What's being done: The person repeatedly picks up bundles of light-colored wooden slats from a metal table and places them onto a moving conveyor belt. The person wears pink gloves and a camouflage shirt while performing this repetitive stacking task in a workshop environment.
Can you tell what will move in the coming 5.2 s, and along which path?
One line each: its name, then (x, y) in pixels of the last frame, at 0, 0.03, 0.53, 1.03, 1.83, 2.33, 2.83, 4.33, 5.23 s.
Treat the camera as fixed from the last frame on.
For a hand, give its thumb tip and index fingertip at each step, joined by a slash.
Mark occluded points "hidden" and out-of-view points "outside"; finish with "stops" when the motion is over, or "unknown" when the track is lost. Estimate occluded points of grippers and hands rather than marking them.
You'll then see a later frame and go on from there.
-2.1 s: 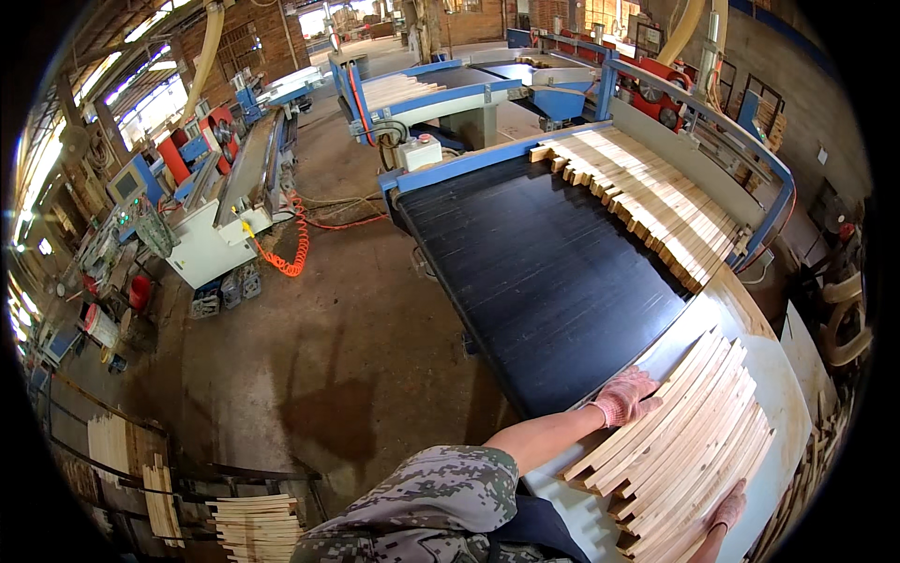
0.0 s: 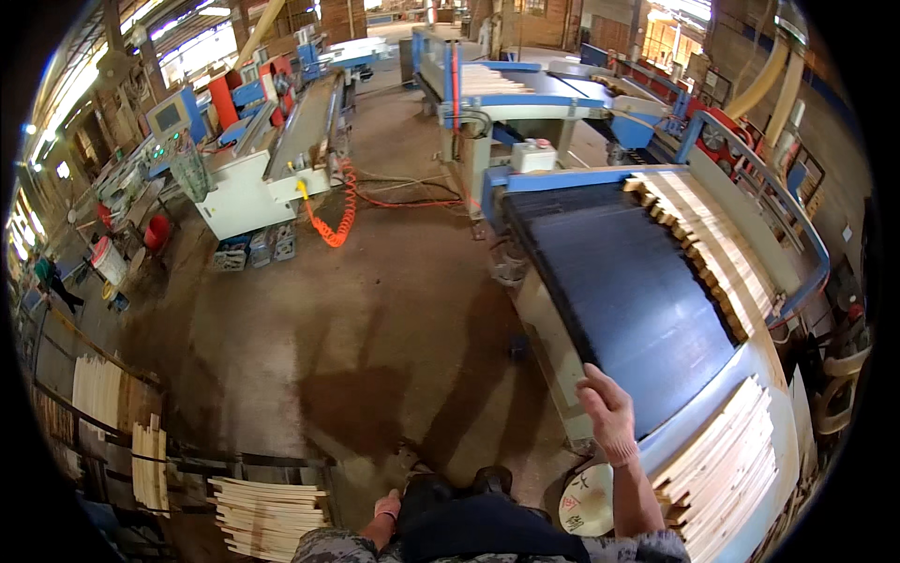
left hand: (404, 493)/(396, 498) (398, 488)/(393, 496) (304, 429)/(314, 435) (266, 435)/(271, 440) (190, 387)/(194, 389) (158, 348)/(162, 348) (156, 303)/(159, 307) (171, 209)/(173, 212) (182, 199)/(183, 202)
right hand: (587, 394)/(590, 373) (565, 387)/(569, 366) (465, 429)/(467, 430) (399, 382)/(399, 383) (254, 312)/(254, 315) (227, 307)/(231, 310) (169, 245)/(175, 250) (195, 177)/(196, 180) (166, 186)/(168, 189)

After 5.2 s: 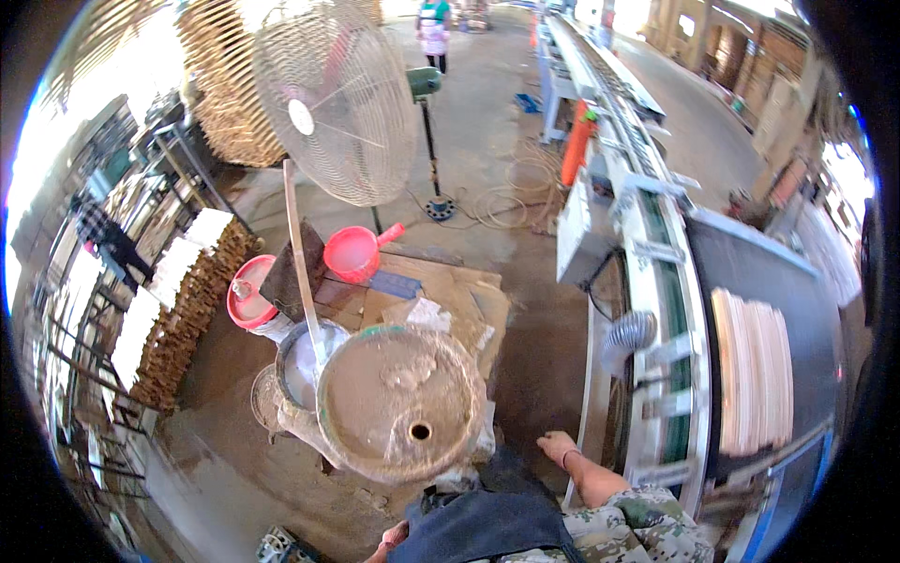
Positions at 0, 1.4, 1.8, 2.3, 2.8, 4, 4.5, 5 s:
large pedestal fan with wire cage: (332, 106) (344, 92) (340, 92) (319, 112) (322, 128) stops
left hand: (411, 529)/(409, 526) (477, 471)/(479, 473) (497, 467)/(492, 471) (549, 461)/(533, 465) (537, 452)/(528, 457) (477, 531)/(486, 527) (486, 562)/outside outside
right hand: (537, 441)/(544, 437) (404, 109)/(407, 104) (381, 93)/(374, 94) (390, 135)/(385, 142) (429, 177)/(429, 185) (465, 403)/(465, 402) (516, 429)/(517, 426) (487, 512)/(500, 503)

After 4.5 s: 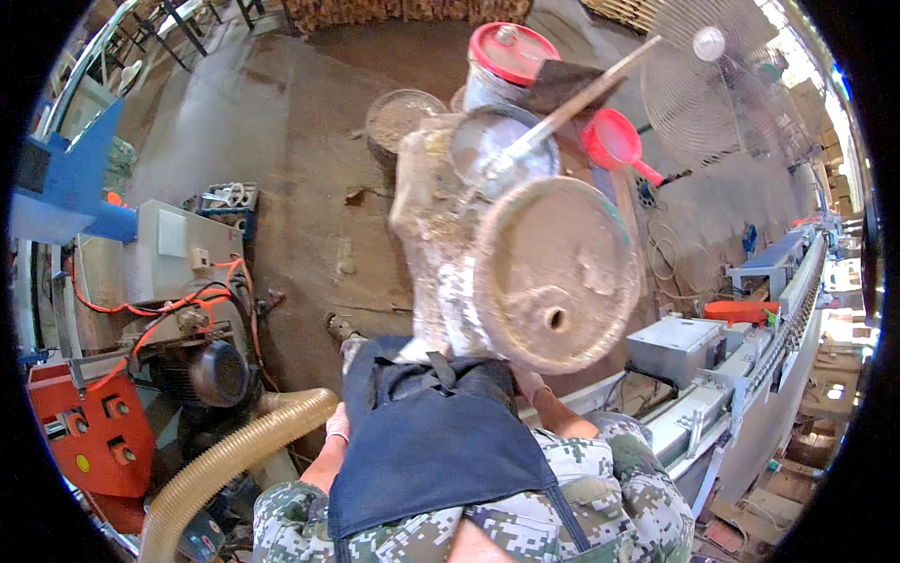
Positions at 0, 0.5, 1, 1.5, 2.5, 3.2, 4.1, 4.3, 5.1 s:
left hand: (348, 405)/(343, 408) (245, 324)/(245, 336) (239, 317)/(245, 331) (222, 175)/(229, 188) (200, 107)/(206, 112) (184, 94)/(185, 101) (125, 88)/(128, 88) (123, 84)/(125, 84) (100, 83)/(102, 84)
right hand: (508, 369)/(507, 367) (418, 388)/(431, 393) (373, 306)/(378, 317) (330, 82)/(331, 87) (276, 36)/(280, 39) (198, 33)/(200, 37) (156, 40)/(159, 41) (137, 45)/(139, 48) (146, 41)/(146, 41)

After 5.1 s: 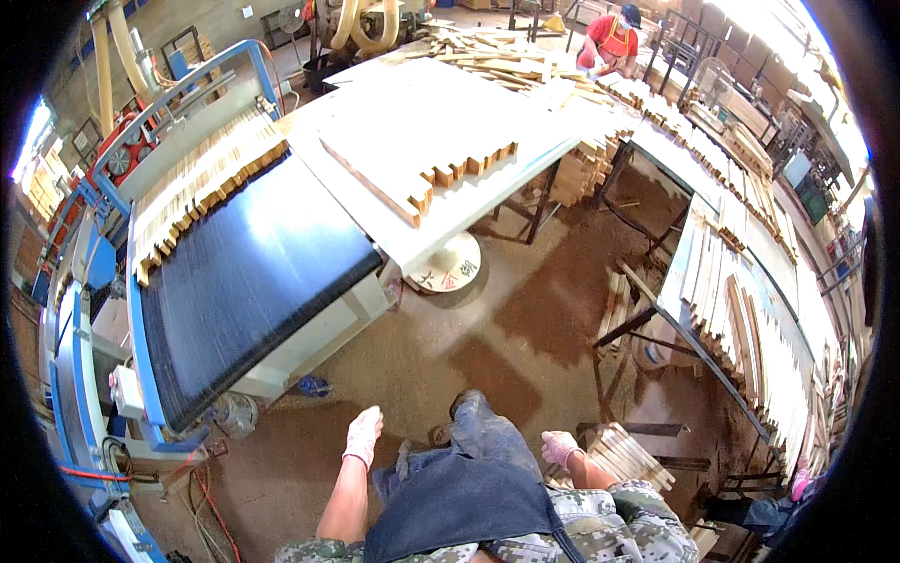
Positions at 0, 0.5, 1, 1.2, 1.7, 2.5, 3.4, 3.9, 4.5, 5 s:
left hand: (376, 412)/(380, 414) (361, 238)/(345, 225) (386, 191)/(362, 183) (384, 191)/(359, 184) (384, 188)/(359, 184) (383, 187)/(360, 180) (384, 185)/(368, 179) (384, 192)/(359, 186) stops
right hand: (545, 431)/(546, 434) (535, 167)/(547, 160) (470, 120)/(476, 124) (464, 112)/(474, 122) (463, 111)/(472, 120) (465, 117)/(473, 121) (470, 117)/(469, 121) (463, 110)/(474, 118) stops

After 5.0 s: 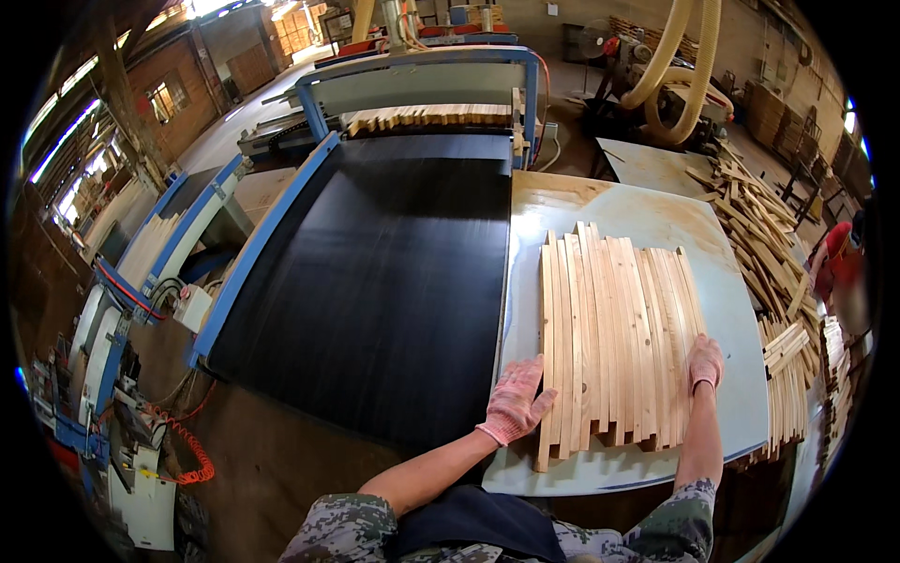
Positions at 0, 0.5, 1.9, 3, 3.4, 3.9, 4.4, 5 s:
wide batch of light wooden slats: (619, 343) (617, 335) (290, 290) hidden hidden hidden hidden hidden
left hand: (554, 392)/(538, 357) (574, 388)/(550, 350) (269, 306)/(257, 293) (501, 486)/(493, 487) (526, 505)/(518, 504) outside unknown
right hand: (704, 334)/(705, 346) (705, 339)/(707, 350) (331, 317)/(347, 311) outside outside outside unknown

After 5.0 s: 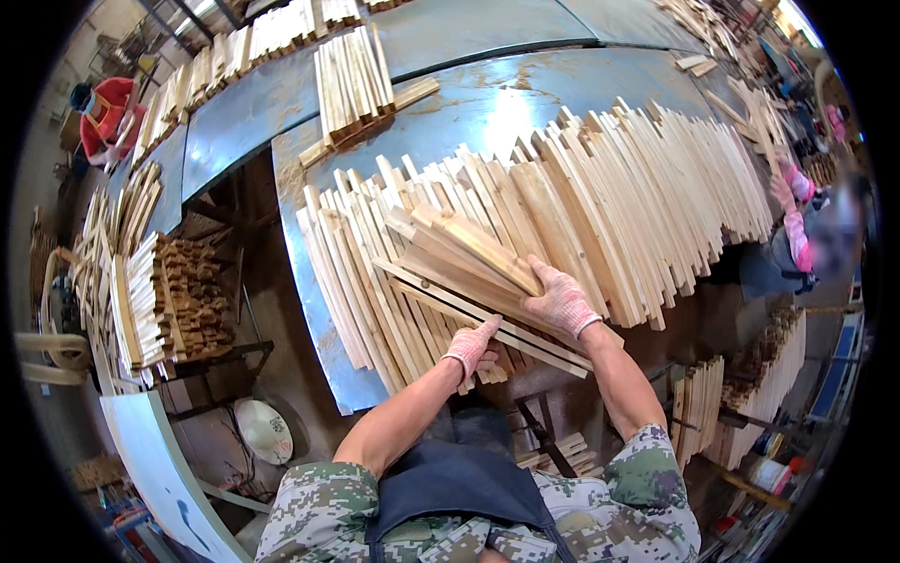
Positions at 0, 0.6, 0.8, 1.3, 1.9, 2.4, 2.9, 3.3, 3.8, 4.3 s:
small bundle of long wooden slats: (481, 289) (490, 287) (484, 300) (459, 311) (472, 309) (471, 303) (466, 300) (438, 417) (535, 555) (546, 523)
left hand: (496, 317)/(495, 336) (508, 301)/(502, 319) (489, 317)/(482, 329) (446, 322)/(448, 320) (466, 312)/(454, 312) (468, 308)/(439, 300) (437, 325)/(446, 332) (385, 389)/(398, 391) (398, 442)/(398, 439) (331, 441)/(331, 436)
right hand: (526, 302)/(534, 258) (522, 306)/(521, 264) (509, 318)/(510, 276) (476, 316)/(479, 288) (479, 317)/(509, 277) (477, 316)/(509, 279) (447, 328)/(484, 280) (411, 421)/(479, 386) (503, 556)/(546, 562) (523, 522)/(550, 531)

